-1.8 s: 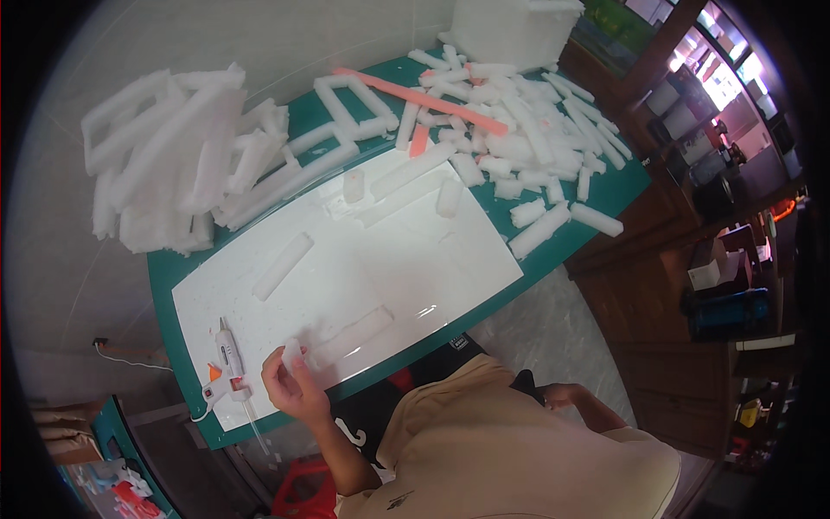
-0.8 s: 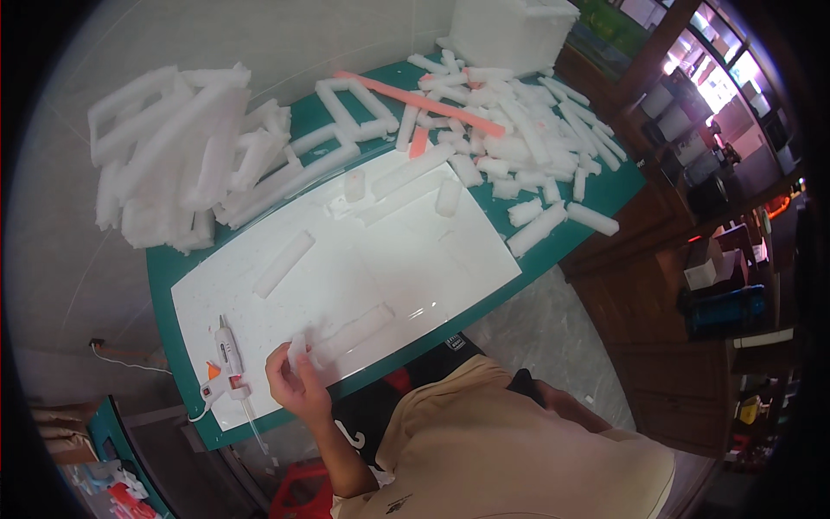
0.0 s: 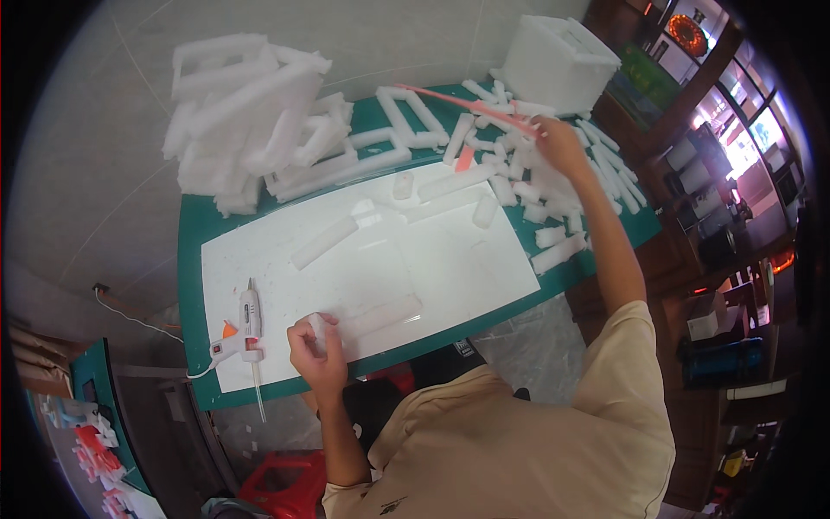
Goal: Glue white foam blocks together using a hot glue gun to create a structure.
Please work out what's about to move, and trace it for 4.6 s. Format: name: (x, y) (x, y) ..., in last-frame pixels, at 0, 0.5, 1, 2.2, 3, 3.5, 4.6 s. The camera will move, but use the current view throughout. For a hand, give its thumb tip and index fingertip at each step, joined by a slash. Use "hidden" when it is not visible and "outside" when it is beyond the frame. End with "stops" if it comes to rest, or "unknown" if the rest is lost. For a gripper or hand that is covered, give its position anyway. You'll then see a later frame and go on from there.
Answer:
long pink foam strip: (469, 105) (595, 56) (681, 117) (605, 169) (597, 171) (635, 165) (620, 176)
long white foam strip: (579, 157) (592, 154) (573, 168) (558, 209) stops
left hand: (328, 326)/(318, 331) (331, 326)/(321, 331) (328, 325)/(319, 327) (336, 325)/(304, 306) (332, 323)/(305, 307) (334, 324)/(307, 307) (344, 324)/(316, 307)
right hand: (542, 136)/(536, 125) (625, 111)/(627, 101) (623, 147)/(637, 134) (615, 218)/(608, 201) (603, 187)/(603, 175) (631, 170)/(628, 163) (500, 124)/(494, 111)

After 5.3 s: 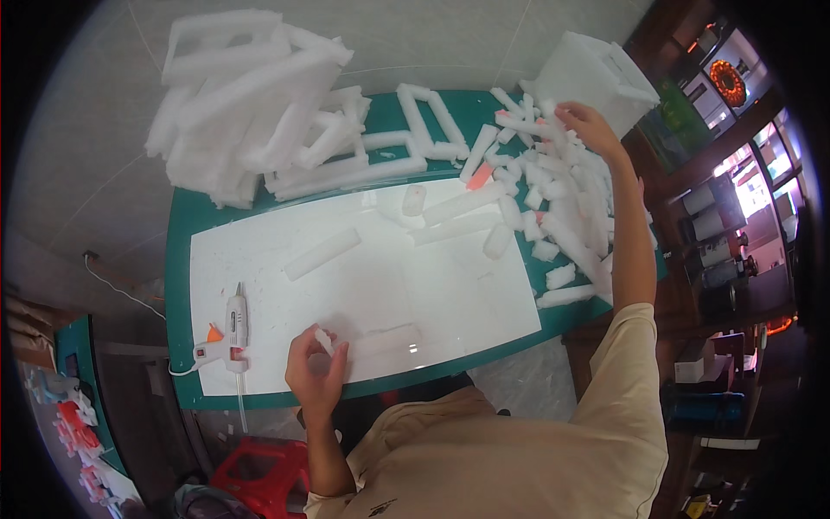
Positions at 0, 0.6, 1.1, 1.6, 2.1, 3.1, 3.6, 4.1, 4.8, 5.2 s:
short white foam block: hidden hidden hidden hidden hidden (551, 206) (545, 225) (566, 246) (589, 264) (601, 261)
left hand: (342, 346)/(316, 326) (339, 341)/(311, 321) (337, 339)/(310, 320) (331, 339)/(307, 319) (336, 339)/(307, 319) (347, 342)/(312, 313) (343, 342)/(304, 315) (338, 345)/(300, 316) stops
right hand: (561, 114)/(559, 111) (552, 172)/(543, 144) (561, 196)/(562, 183) (572, 192)/(571, 179) (582, 218)/(582, 185) (551, 222)/(545, 202) (549, 232)/(535, 215) (570, 254)/(554, 231) (587, 278)/(577, 254) (598, 270)/(600, 250)

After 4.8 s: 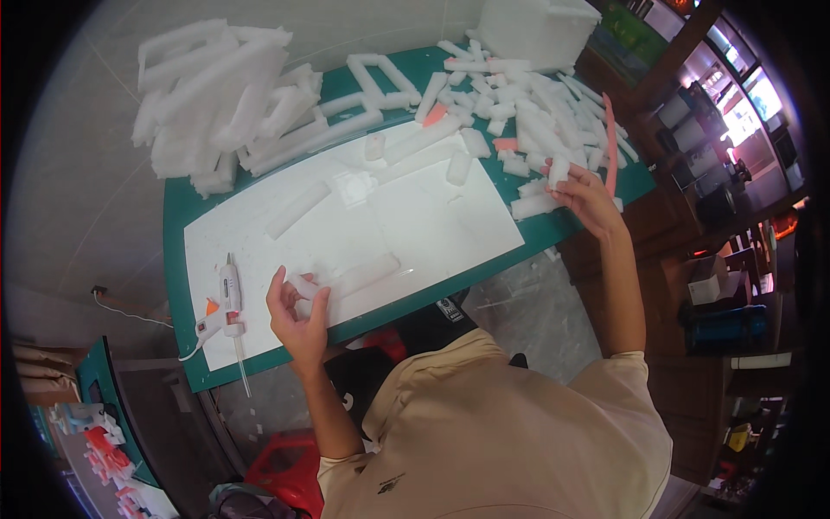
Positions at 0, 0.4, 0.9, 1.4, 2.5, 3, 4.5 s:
right hand: (559, 186)/(546, 167) (569, 176)/(569, 161) (571, 174)/(574, 159) (570, 182)/(569, 174) (558, 190)/(556, 180) (554, 193)/(553, 189) (557, 188)/(560, 207)

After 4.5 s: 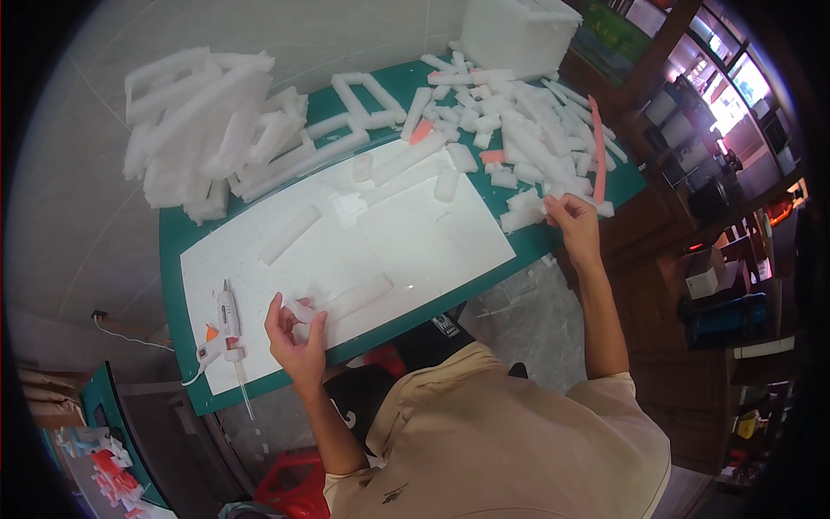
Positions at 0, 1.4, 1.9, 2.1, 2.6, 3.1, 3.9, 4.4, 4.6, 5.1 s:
short white foam block: hidden (285, 290) (274, 307) (275, 307) (281, 310) (288, 313) stops
short white foam block: (552, 199) (468, 212) (451, 229) (450, 231) (454, 232) (468, 241) (454, 245) (446, 245) (438, 247) (410, 267)
left hand: (321, 316)/(277, 295) (297, 299)/(267, 270) (260, 318)/(252, 301) (265, 321)/(260, 308) (290, 322)/(290, 312) (273, 323)/(275, 315) (263, 338)/(266, 339) (283, 379)/(277, 369) (257, 394)/(254, 386) (215, 367)/(211, 339)
right hand: (547, 199)/(551, 217) (468, 227)/(462, 184) (455, 245)/(444, 197) (454, 246)/(442, 200) (458, 252)/(445, 206) (471, 262)/(457, 217) (459, 266)/(444, 221) (451, 264)/(434, 222) (445, 258)/(431, 230) (428, 273)/(417, 260)

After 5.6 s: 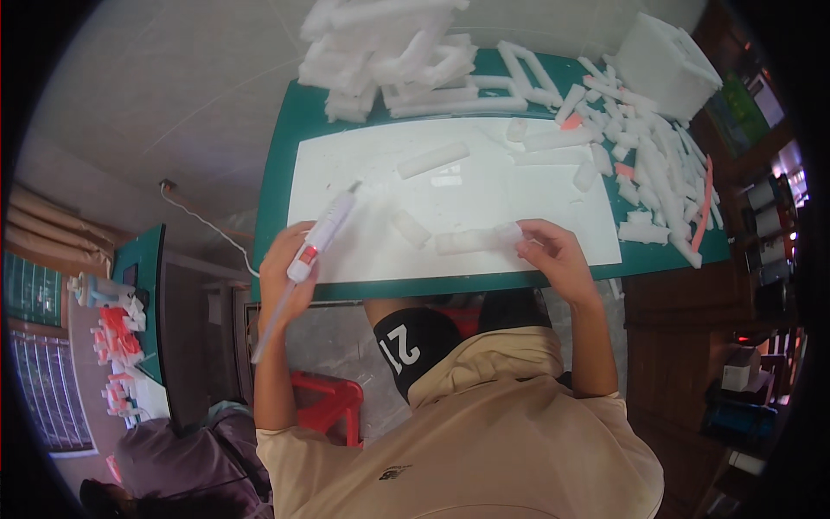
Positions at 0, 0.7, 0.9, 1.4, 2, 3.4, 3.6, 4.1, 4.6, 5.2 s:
hot glue gun: (322, 235) (356, 299) (355, 297) (355, 295) (344, 273) (331, 226) stops
medium white foam strip: (467, 241) hidden hidden hidden hidden (491, 242) (491, 240) (499, 238) (500, 243) (525, 250)
short white foam block: (510, 236) (439, 252) (437, 254) (439, 254) (455, 241) (542, 241) (534, 244) (531, 259) (533, 260) (547, 267)
left hand: (314, 259)/(312, 234) (346, 326)/(344, 306) (347, 325)/(347, 308) (346, 323)/(345, 310) (341, 292)/(334, 270) (465, 263)/(464, 236) (474, 264)/(475, 235) (489, 272)/(503, 235) (495, 278)/(506, 240) (513, 269)/(512, 252)
right hand: (519, 248)/(513, 230) (445, 264)/(432, 244) (445, 264)/(434, 244) (449, 263)/(437, 244) (470, 251)/(460, 233) (546, 245)/(537, 230) (545, 251)/(536, 235) (538, 270)/(531, 248) (535, 272)/(530, 248) (549, 279)/(542, 259)

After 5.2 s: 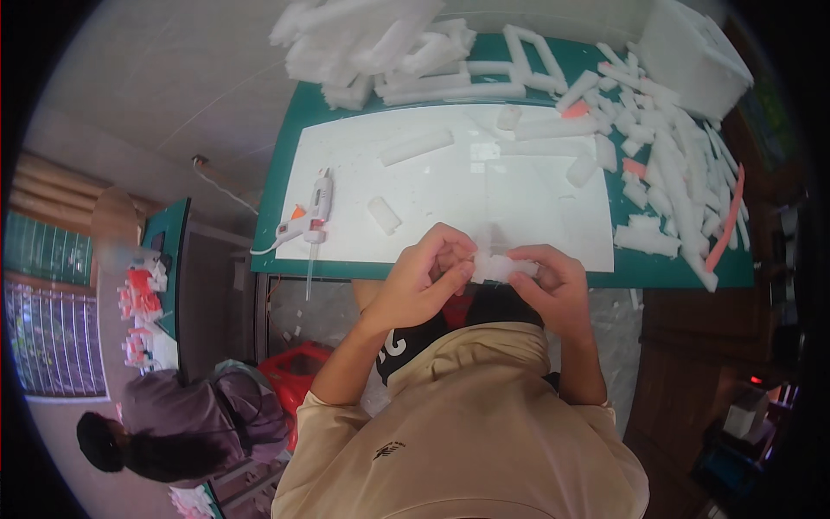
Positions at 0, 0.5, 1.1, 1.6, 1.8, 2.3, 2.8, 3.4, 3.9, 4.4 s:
medium white foam strip: (488, 247) (455, 292) (430, 423) (431, 441) (428, 440) (438, 424) (451, 426) (443, 422) (442, 420) (435, 401)
short white foam block: (510, 267) (492, 306) (463, 449) (460, 464) (457, 463) (469, 446) (476, 449) (472, 445) (475, 445) (472, 425)
left hand: (467, 266)/(469, 248) (452, 326)/(447, 312) (433, 449)/(427, 448) (431, 463)/(425, 465) (428, 462)/(419, 464) (435, 446)/(430, 446) (445, 449)/(440, 446) (441, 445)/(437, 444) (444, 445)/(440, 443) (438, 431)/(433, 427)
right hand: (512, 281)/(507, 258) (497, 311)/(495, 287) (467, 448)/(464, 439) (458, 466)/(455, 459) (455, 467)/(452, 460) (466, 446)/(463, 436) (473, 451)/(471, 440) (466, 447)/(467, 436) (470, 444)/(472, 435) (469, 427)/(470, 417)

